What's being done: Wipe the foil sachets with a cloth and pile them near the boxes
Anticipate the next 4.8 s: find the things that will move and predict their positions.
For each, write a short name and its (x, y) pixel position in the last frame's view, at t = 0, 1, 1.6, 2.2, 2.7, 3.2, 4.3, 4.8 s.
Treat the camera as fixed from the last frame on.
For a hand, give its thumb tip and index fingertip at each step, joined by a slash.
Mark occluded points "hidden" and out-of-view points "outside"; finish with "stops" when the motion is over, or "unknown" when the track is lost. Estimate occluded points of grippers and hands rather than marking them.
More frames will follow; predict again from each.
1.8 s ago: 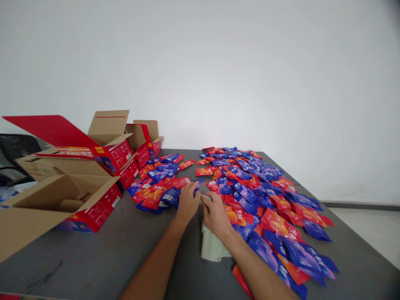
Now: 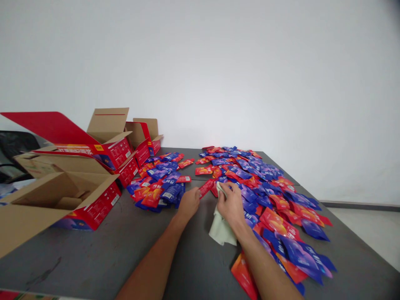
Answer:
pale green cloth: (221, 227) (215, 237) (217, 227) (215, 229) (212, 232) (216, 233) (215, 241) (219, 235)
red foil sachet: (206, 187) (209, 185) (208, 197) (202, 189) (207, 188) (206, 193) (191, 182) (174, 183)
left hand: (202, 191)/(202, 197) (208, 205)/(210, 180) (209, 207)/(216, 186) (203, 195)/(202, 182) (207, 192)/(208, 183) (205, 192)/(205, 180) (193, 190)/(196, 177) (180, 189)/(179, 180)
right hand: (222, 192)/(218, 184) (208, 201)/(200, 195) (218, 193)/(213, 183) (214, 194)/(212, 185) (209, 197)/(204, 188) (212, 196)/(206, 188) (207, 203)/(200, 196) (217, 201)/(216, 194)

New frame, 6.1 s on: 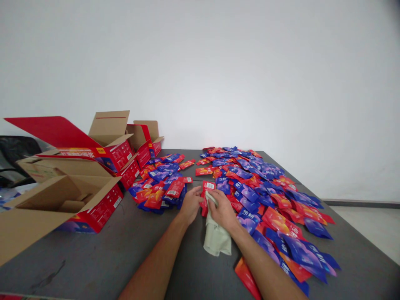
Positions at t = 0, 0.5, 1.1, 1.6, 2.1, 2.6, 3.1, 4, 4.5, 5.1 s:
pale green cloth: (217, 236) (216, 229) (221, 238) (219, 233) (217, 240) (218, 230) (220, 235) (222, 244) (224, 232) (227, 246)
red foil sachet: (207, 197) (208, 201) (204, 190) (200, 192) (205, 190) (206, 203) (206, 191) (176, 181) (175, 189) (175, 189)
blue foil sachet: (223, 186) (223, 186) (223, 186) (223, 186) (223, 186) (223, 186) (223, 186) (223, 186) (220, 185) (205, 192)
left hand: (204, 202)/(206, 187) (212, 206)/(216, 187) (206, 197)/(202, 179) (199, 195)/(193, 178) (200, 184)/(208, 186) (208, 188)/(213, 187) (203, 189)/(208, 184) (179, 187)/(180, 181) (203, 194)/(207, 189) (203, 196)/(201, 186)
right hand: (211, 201)/(207, 193) (216, 194)/(211, 186) (211, 203)/(201, 196) (214, 197)/(207, 189) (205, 203)/(198, 196) (216, 196)/(210, 186) unknown

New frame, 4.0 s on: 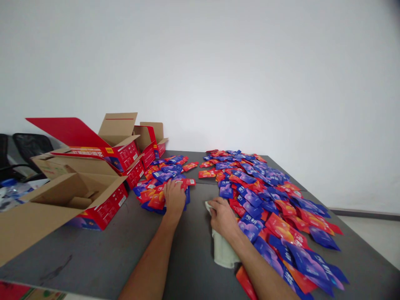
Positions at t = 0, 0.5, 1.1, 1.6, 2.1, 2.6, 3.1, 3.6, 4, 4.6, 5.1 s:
pale green cloth: (224, 248) (226, 236) (229, 251) (222, 246) (221, 235) (221, 227) (221, 243) (218, 236) (218, 234) (220, 235) (221, 227)
blue foil sachet: (226, 189) (224, 189) (209, 195) (211, 191) (212, 199) (214, 199) (212, 192) (207, 192) (207, 198) (211, 193) (214, 200)
left hand: (182, 188)/(183, 183) (206, 197)/(210, 192) (206, 199)/(204, 189) (205, 208)/(210, 189) (211, 210)/(212, 193) (211, 213)/(220, 192) (210, 205)/(212, 188) (206, 196)/(202, 184) (210, 196)/(209, 187) (210, 203)/(210, 183) (212, 209)/(217, 189)
right hand: (214, 210)/(207, 204) (222, 203)/(222, 191) (213, 214)/(206, 203) (211, 207)/(204, 201) (217, 199)/(212, 192) (224, 194)/(220, 185) (212, 204)/(205, 196) (217, 199)/(215, 191) (214, 199)/(211, 191) (218, 198)/(213, 190) (225, 194)/(221, 185)

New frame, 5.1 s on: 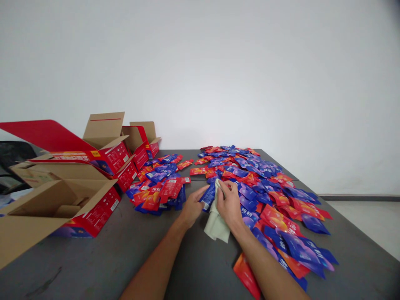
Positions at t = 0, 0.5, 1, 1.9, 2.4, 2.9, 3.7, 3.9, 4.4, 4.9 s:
pale green cloth: (216, 223) (213, 233) (188, 239) (229, 230) (245, 229) (236, 227) (214, 229) (216, 228) (218, 228) (221, 219)
blue foil sachet: (209, 197) (203, 194) (174, 186) (154, 194) stops
blue foil sachet: hidden hidden hidden hidden (234, 195) (220, 194) (205, 198) (206, 195) (208, 188) (212, 194)
left hand: (207, 206)/(211, 185) (204, 192)/(206, 181) (174, 191)/(173, 179) (211, 191)/(212, 185) (238, 183)/(230, 177) (217, 188)/(213, 179) (210, 196)/(213, 189) (211, 200)/(212, 183) (211, 203)/(212, 183) (207, 206)/(213, 188)
right hand: (219, 190)/(215, 181) (209, 194)/(203, 188) (183, 198)/(176, 199) (227, 192)/(222, 186) (246, 193)/(241, 186) (237, 190)/(234, 183) (214, 193)/(211, 187) (215, 192)/(212, 185) (215, 194)/(210, 185) (226, 187)/(222, 179)

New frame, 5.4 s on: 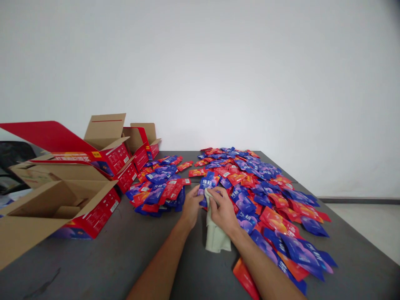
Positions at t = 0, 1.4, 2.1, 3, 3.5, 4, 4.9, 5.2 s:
pale green cloth: (217, 235) (221, 225) (220, 240) (216, 240) (212, 235) (218, 229) (213, 231) (213, 235)
blue foil sachet: (206, 188) (214, 199) (189, 190) (184, 197) stops
red foil sachet: hidden hidden (204, 202) (204, 199) (203, 194) (208, 202) (201, 194) (203, 196)
left hand: (206, 198)/(206, 185) (212, 196)/(212, 189) (194, 193)/(190, 184) (201, 203)/(202, 199) (205, 191)/(206, 186) (208, 190)/(214, 190) (201, 194)/(199, 186) (204, 192)/(202, 187)
right hand: (212, 198)/(206, 190) (224, 191)/(220, 183) (214, 203)/(209, 196) (215, 204)/(214, 199) (211, 200)/(209, 193) (219, 194)/(214, 187) (214, 198)/(211, 188) (209, 201)/(206, 191)

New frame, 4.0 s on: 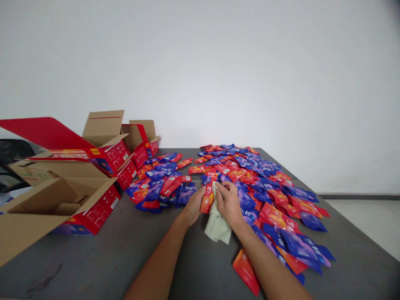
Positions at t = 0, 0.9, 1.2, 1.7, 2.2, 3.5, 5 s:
pale green cloth: (217, 224) (213, 226) (213, 231) (214, 232) (215, 236) (216, 235) (216, 226)
red foil sachet: (208, 198) (200, 191) (203, 193) (203, 194) (205, 193) (180, 198) (180, 198)
left hand: (208, 187)/(214, 186) (201, 190)/(199, 182) (204, 189)/(202, 184) (203, 185)/(206, 180) (205, 190)/(207, 182) (207, 196)/(204, 184) (204, 191)/(201, 182)
right hand: (219, 191)/(214, 184) (213, 194)/(211, 184) (209, 197)/(206, 188) (209, 198)/(202, 190) (208, 201)/(200, 193) (213, 202)/(210, 191) (214, 194)/(211, 185)

